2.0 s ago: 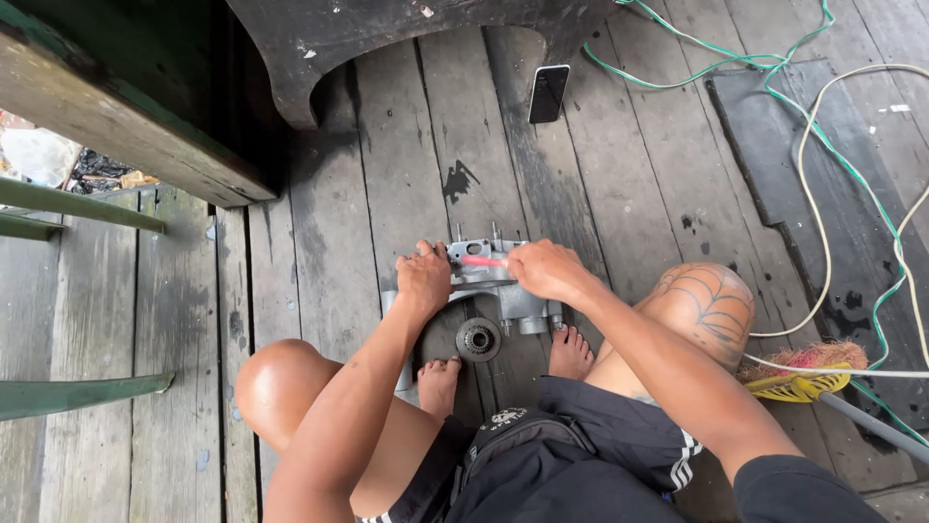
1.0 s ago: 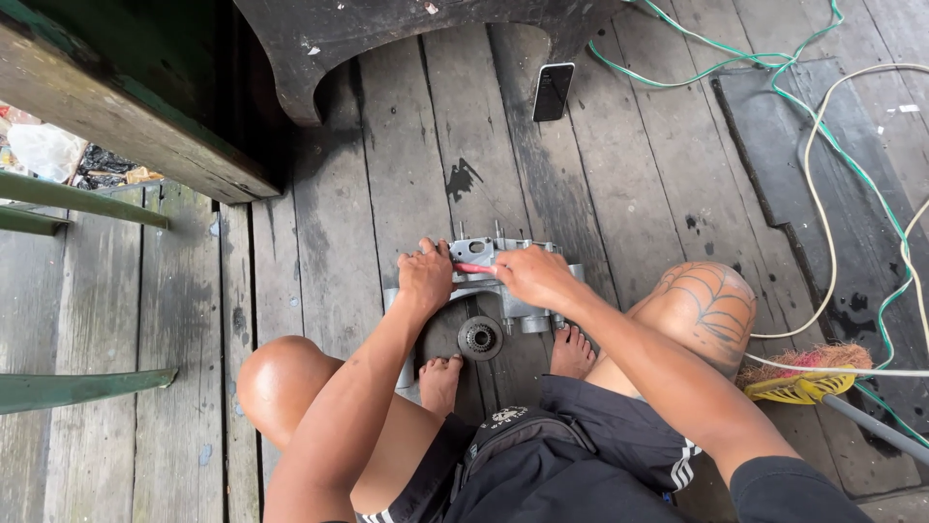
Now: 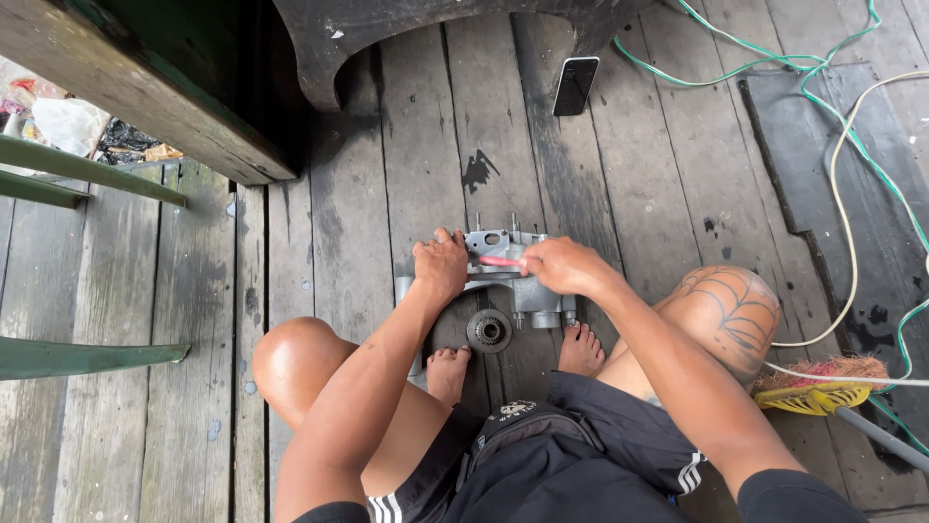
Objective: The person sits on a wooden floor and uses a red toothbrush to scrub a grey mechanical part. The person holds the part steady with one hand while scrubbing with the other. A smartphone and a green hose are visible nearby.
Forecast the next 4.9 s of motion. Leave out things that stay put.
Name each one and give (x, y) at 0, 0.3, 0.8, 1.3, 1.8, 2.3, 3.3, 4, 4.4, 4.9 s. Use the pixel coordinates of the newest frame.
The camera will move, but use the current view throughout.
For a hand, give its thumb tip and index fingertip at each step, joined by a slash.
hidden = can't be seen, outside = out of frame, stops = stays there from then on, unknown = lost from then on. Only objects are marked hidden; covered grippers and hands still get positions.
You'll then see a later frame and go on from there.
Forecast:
red toothbrush: (504, 261) (509, 258) (508, 263) (505, 263) (502, 260) (493, 251) (511, 258) (520, 252) stops
right hand: (531, 261)/(524, 277) (534, 258)/(528, 273) (535, 262)/(529, 277) (532, 263)/(526, 280) (529, 260)/(523, 279) (516, 257)/(509, 254) (537, 259)/(532, 263) (547, 251)/(544, 250) (541, 255)/(537, 255) (546, 253)/(546, 253)

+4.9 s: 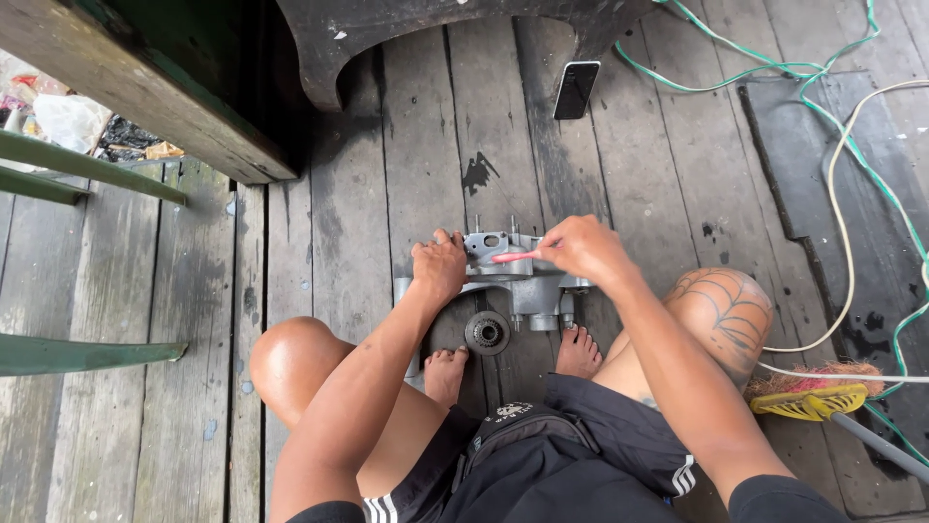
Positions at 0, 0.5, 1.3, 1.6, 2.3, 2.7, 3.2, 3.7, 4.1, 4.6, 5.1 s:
red toothbrush: (520, 256) (512, 248) (514, 245) (521, 247) (520, 262) (531, 263) (532, 266) (539, 261) (537, 261) (534, 259) (543, 259)
right hand: (544, 255)/(544, 255) (536, 253)/(533, 257) (535, 251)/(533, 262) (549, 248)/(547, 263) (537, 275)/(532, 295) (544, 280)/(534, 300) (542, 283)/(535, 302) (547, 278)/(540, 298) stops

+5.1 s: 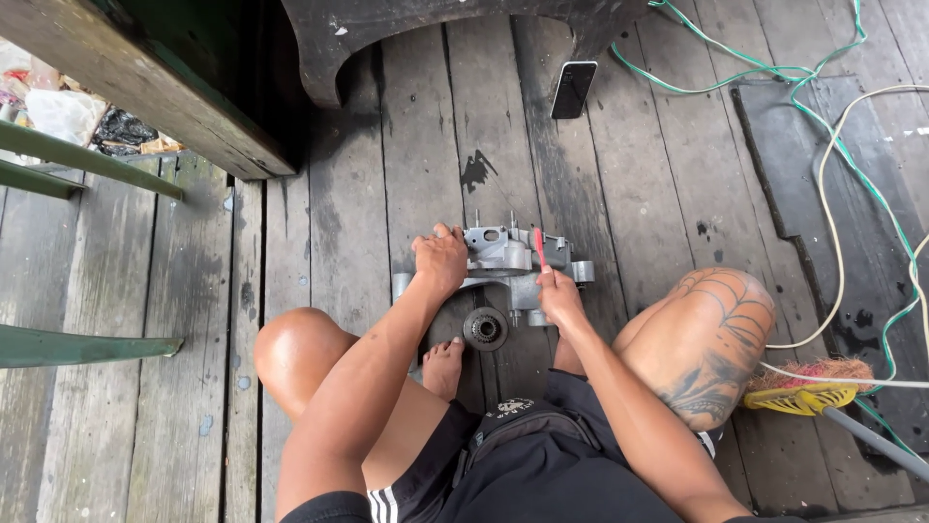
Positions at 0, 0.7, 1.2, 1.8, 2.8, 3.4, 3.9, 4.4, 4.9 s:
red toothbrush: (541, 253) (521, 250) (526, 250) (528, 256) (520, 258) (520, 257) (527, 251) (535, 258) (528, 259)
left hand: (462, 272)/(450, 230) (458, 271)/(447, 228) (449, 261)/(444, 229) (443, 259)/(436, 246) (452, 262)/(446, 244) (464, 283)/(450, 241) stops
right hand: (548, 269)/(537, 286) (531, 265)/(522, 284) (534, 265)/(526, 284) (540, 274)/(528, 292) (530, 274)/(519, 292) (531, 275)/(522, 295) (539, 270)/(526, 289) (543, 274)/(530, 293) (537, 277)/(524, 296)

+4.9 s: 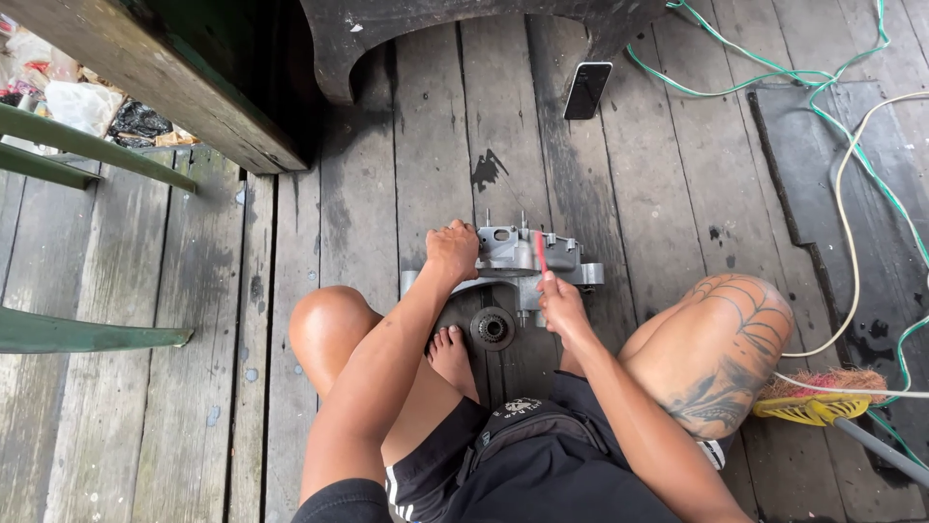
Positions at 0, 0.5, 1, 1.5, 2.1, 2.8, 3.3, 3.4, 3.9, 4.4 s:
red toothbrush: (543, 256) (528, 261) (536, 258) (538, 256) (532, 254) (550, 249) (534, 253) (547, 249) (542, 249) (521, 260)

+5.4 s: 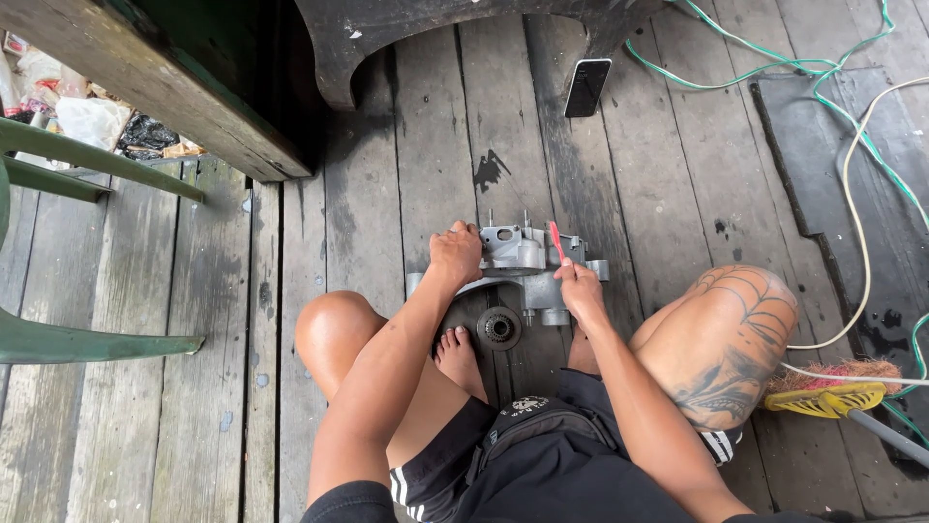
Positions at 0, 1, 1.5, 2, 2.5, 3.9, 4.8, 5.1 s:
red toothbrush: (559, 245) (555, 244) (545, 243) (535, 254) (542, 250) (545, 260) (560, 264) (559, 264)
right hand: (567, 263)/(555, 280) (565, 264)/(553, 280) (558, 261)/(550, 280) (550, 272)/(545, 291) (555, 266)/(546, 288) (556, 278)/(547, 300) (568, 281)/(555, 299) (564, 283)/(552, 301)

